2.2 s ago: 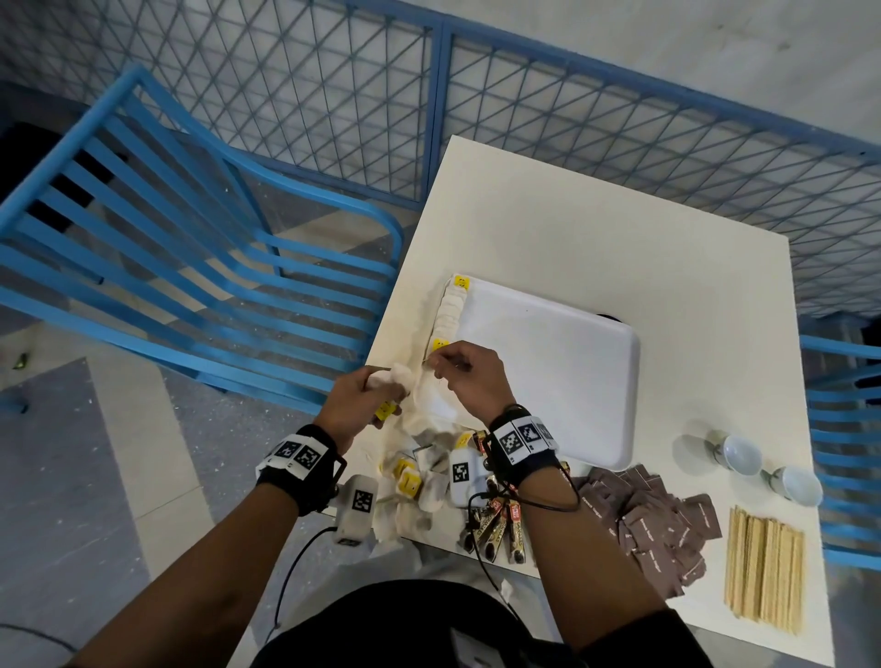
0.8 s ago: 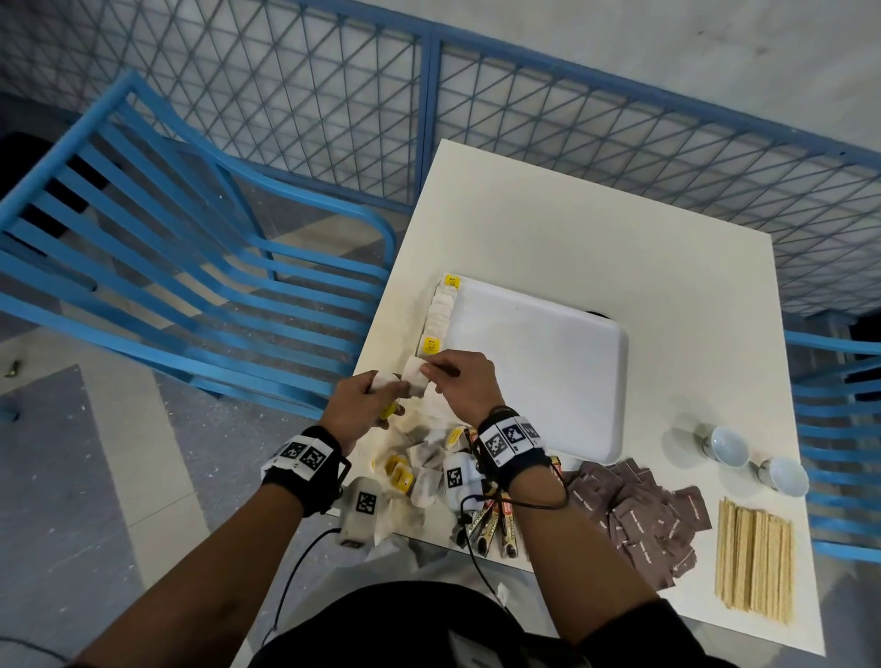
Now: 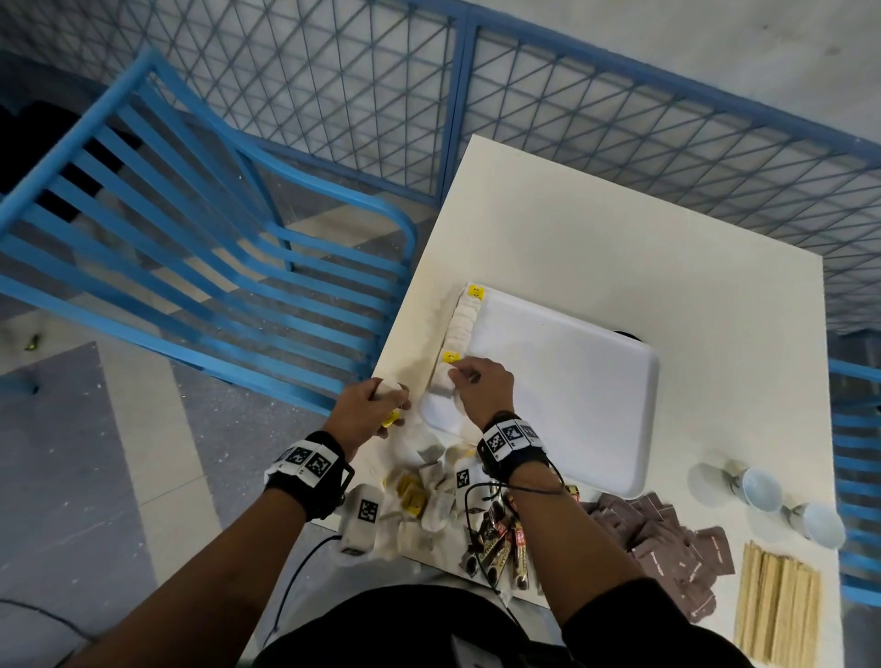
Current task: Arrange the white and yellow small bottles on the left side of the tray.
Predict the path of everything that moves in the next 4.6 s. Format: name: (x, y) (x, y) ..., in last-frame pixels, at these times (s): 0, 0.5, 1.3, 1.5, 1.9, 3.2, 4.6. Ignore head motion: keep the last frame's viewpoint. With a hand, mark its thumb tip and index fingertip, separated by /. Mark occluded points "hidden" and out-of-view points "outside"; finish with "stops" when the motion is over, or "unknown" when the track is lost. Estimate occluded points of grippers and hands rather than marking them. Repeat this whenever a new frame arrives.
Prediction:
white tea bag with yellow tag: (391, 415) (397, 412) (405, 392) (410, 392) (417, 403) (421, 405) (422, 390)
left hand: (403, 393)/(404, 395) (407, 399)/(405, 397) (414, 399)/(408, 395) (419, 395)/(413, 397) (416, 397)/(411, 398) (422, 414)/(416, 404) (420, 396)/(423, 393)
right hand: (451, 372)/(453, 370) (460, 380)/(469, 378) (435, 384)/(437, 384) (422, 391)/(425, 389) (434, 386)/(432, 385) (434, 385)/(432, 391) (434, 382)/(433, 383)

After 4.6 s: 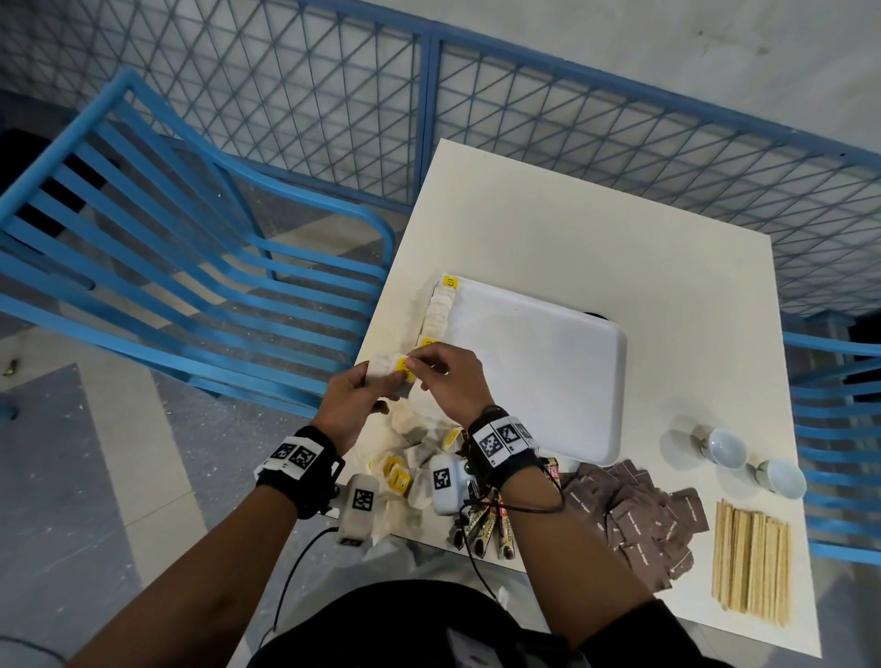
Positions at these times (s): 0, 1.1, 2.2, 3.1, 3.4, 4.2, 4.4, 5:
white tea bag with yellow tag: (401, 369) (421, 367) hidden hidden (423, 365) stops
white tea bag: (377, 369) (367, 375) (395, 372) (423, 371) (416, 382) stops
left hand: (399, 375)/(402, 373) (368, 391)/(377, 384) (392, 383)/(396, 389) (377, 384)/(383, 383) (371, 388)/(381, 386) (387, 431)/(383, 426) (395, 499)/(380, 469) (385, 486)/(373, 468)
right hand: (411, 360)/(411, 361) (426, 366)/(429, 367) (405, 361)/(405, 357) (431, 376)/(435, 371) (424, 386)/(428, 388) (439, 409)/(428, 403) (423, 455)/(416, 443) (415, 484)/(426, 448)

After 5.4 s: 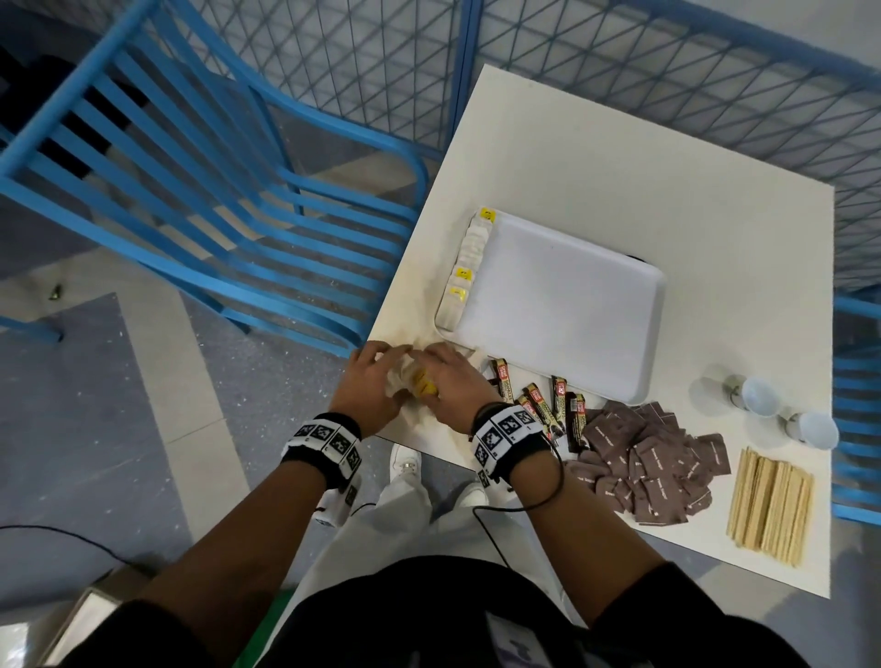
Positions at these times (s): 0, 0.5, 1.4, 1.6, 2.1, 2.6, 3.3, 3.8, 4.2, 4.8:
white tea bag with yellow tag: hidden (448, 359) (455, 341) (465, 338) (507, 296) (556, 261) (574, 240) (572, 240) (566, 252) (565, 250)
white tea bag with yellow tag: hidden hidden hidden hidden hidden hidden (513, 254) (525, 268) hidden hidden
left hand: (404, 397)/(404, 355) (411, 376)/(400, 359) (435, 318)/(446, 324) (465, 322)/(480, 333) (500, 285)/(507, 290) (513, 250)/(527, 251) (519, 218)/(526, 236) (550, 240)/(540, 253) (544, 244)/(537, 246) (548, 245)/(547, 240)
right hand: (421, 395)/(414, 358) (435, 372)/(440, 354) (436, 355)/(446, 332) (450, 350)/(461, 322) (499, 303)/(512, 289) (553, 261)/(558, 255) (572, 238)/(569, 229) (569, 244)/(572, 239) (563, 218)/(552, 266) (564, 226)/(555, 233)

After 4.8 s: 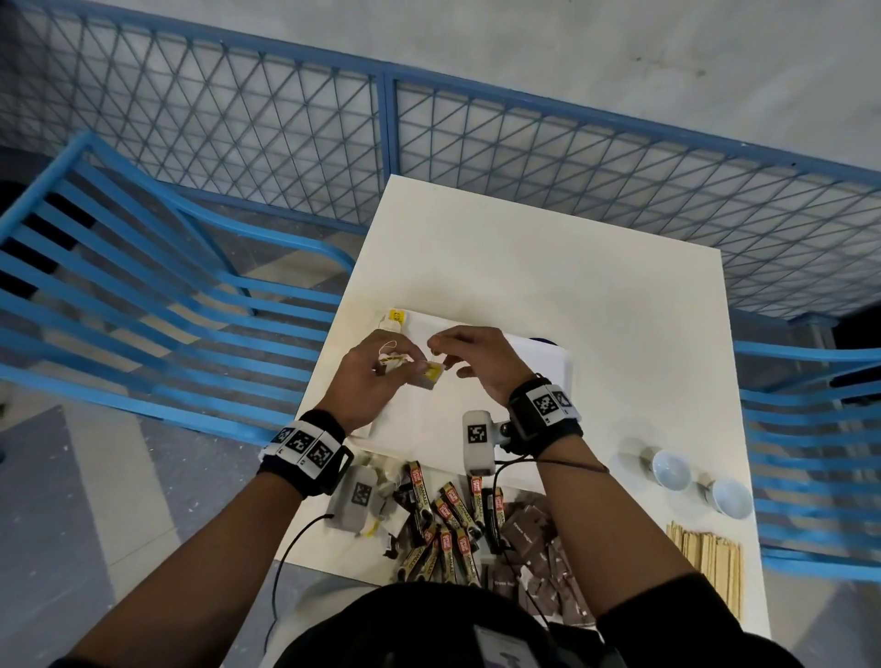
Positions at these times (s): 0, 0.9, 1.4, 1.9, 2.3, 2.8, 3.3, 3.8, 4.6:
white tea bag with yellow tag: (428, 375) (418, 346) (414, 325) (415, 317) stops
white tea bag with yellow tag: hidden hidden hidden (349, 361) (348, 361) (351, 345) (360, 339) (390, 329) (411, 326)
white tea bag with yellow tag: hidden (382, 343) (370, 331) (334, 343) (336, 342) (334, 340) (340, 338) (357, 339) (348, 347)
left hand: (421, 365)/(419, 360) (410, 339)/(410, 342) (395, 330)/(397, 329) (354, 344)/(357, 347) (357, 345)/(358, 346) (361, 353)/(358, 340) (362, 343)/(365, 336) (385, 337)/(382, 343) (369, 349)/(373, 350)
right hand: (437, 343)/(433, 348) (425, 335)/(426, 335) (416, 319)/(417, 321) (415, 316)/(419, 318) (414, 316)/(426, 317) (422, 331)/(424, 327) (414, 321)/(413, 317) (400, 320)/(400, 320) (418, 328)/(420, 327)

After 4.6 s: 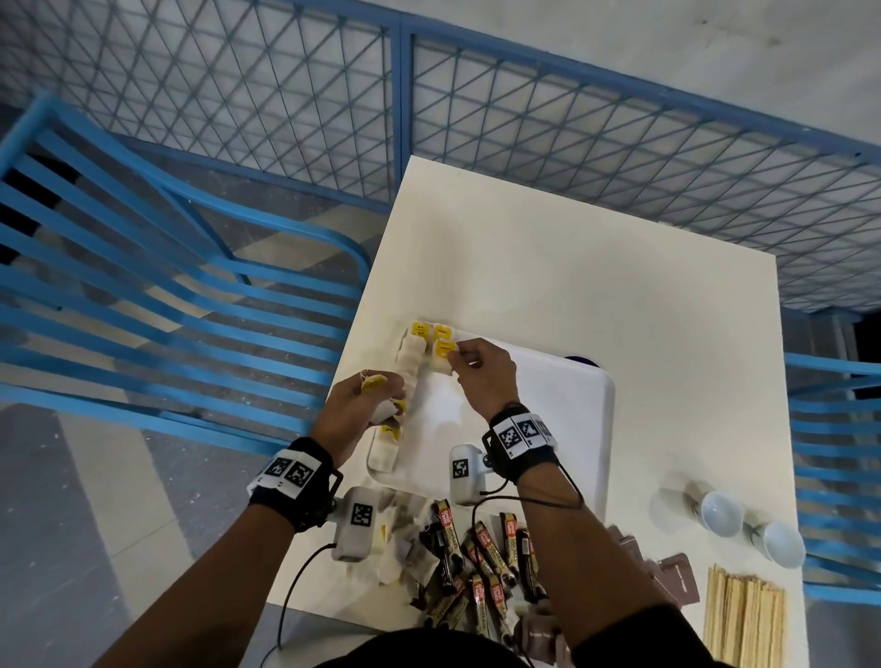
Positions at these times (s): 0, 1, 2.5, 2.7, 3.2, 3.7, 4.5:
white tea bag with yellow tag: (373, 381) (364, 380) (421, 398) (422, 404) (430, 409) (440, 393) (431, 372)
left hand: (397, 383)/(402, 385) (379, 394)/(386, 379) (424, 393)/(418, 394) (427, 393)/(417, 399) (433, 403)/(423, 399) (440, 393)/(431, 390) (423, 385)/(419, 381)
right hand: (451, 354)/(452, 353) (447, 349)/(454, 343) (429, 380)/(429, 385) (428, 379)/(430, 384) (444, 362)/(445, 369) (438, 400)/(433, 405) (437, 367)/(440, 367)

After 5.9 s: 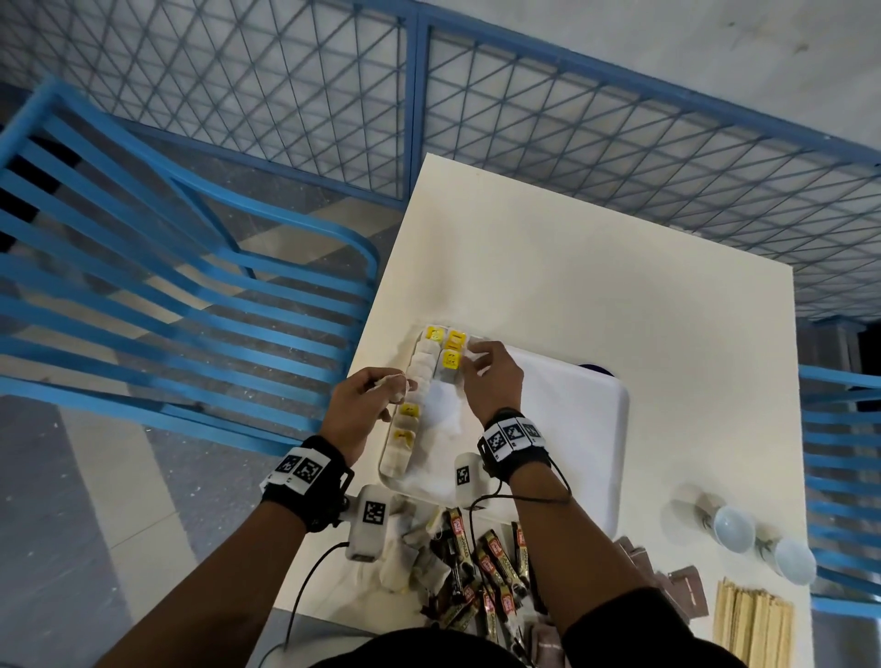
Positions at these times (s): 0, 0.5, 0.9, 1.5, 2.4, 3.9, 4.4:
white tea bag: (391, 383) (422, 387) (428, 389) (432, 389) (445, 379) stops
white tea bag: hidden hidden hidden hidden (387, 392) (442, 399) (441, 390)
left hand: (399, 381)/(402, 380) (416, 383)/(418, 385) (424, 399)/(423, 400) (421, 401)/(421, 397) (392, 406)/(398, 406) (393, 424)/(398, 421) (378, 418)/(386, 418)
right hand: (465, 359)/(471, 350) (435, 384)/(432, 381) (440, 388)/(442, 385) (442, 386)/(446, 388) (457, 373)/(466, 363) (448, 398)/(453, 403) (448, 388)/(455, 376)

